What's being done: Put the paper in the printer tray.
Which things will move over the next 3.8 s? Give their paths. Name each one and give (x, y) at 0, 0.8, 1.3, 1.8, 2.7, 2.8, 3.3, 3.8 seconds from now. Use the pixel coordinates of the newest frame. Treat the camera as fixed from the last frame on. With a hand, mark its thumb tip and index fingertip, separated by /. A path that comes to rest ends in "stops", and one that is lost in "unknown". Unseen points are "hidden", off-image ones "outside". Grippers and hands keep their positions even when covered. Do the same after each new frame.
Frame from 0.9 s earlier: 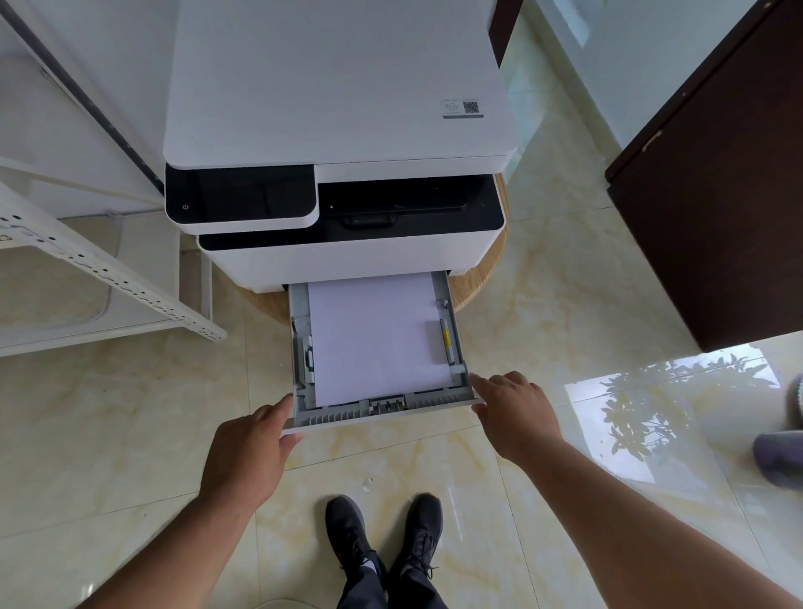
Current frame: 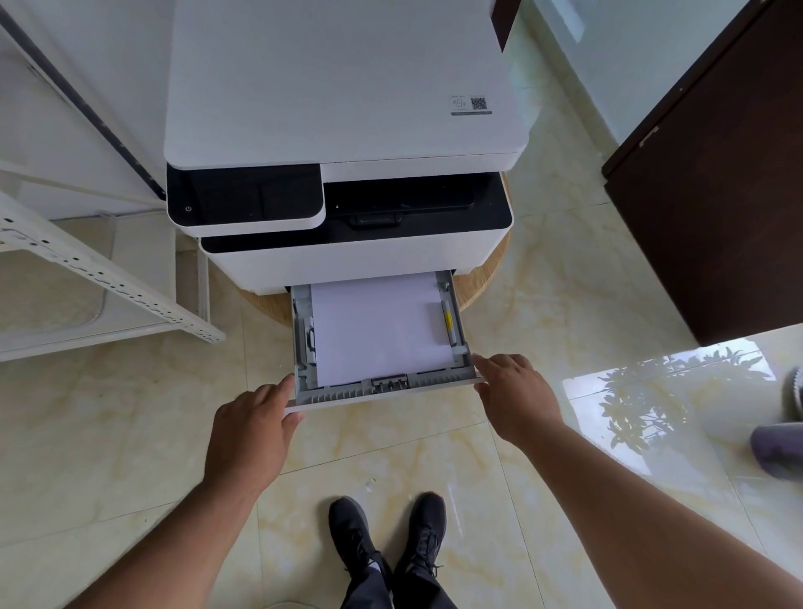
printer paper tray with white paper: (380, 334) (378, 316) (376, 304) (375, 295) (373, 290) (373, 290) (373, 290) (370, 284)
left hand: (295, 418)/(287, 380) (293, 380)/(275, 342) (294, 341)/(241, 308) (298, 324)/(245, 288) (296, 312)/(244, 280) (296, 312)/(245, 280) (297, 312)/(245, 285) (294, 299)/(244, 286)
right hand: (481, 379)/(476, 348) (474, 345)/(471, 318) (466, 313)/(482, 284) (460, 303)/(483, 262) (457, 293)/(484, 256) (458, 293)/(483, 254) (457, 293)/(484, 256) (454, 282)/(484, 251)

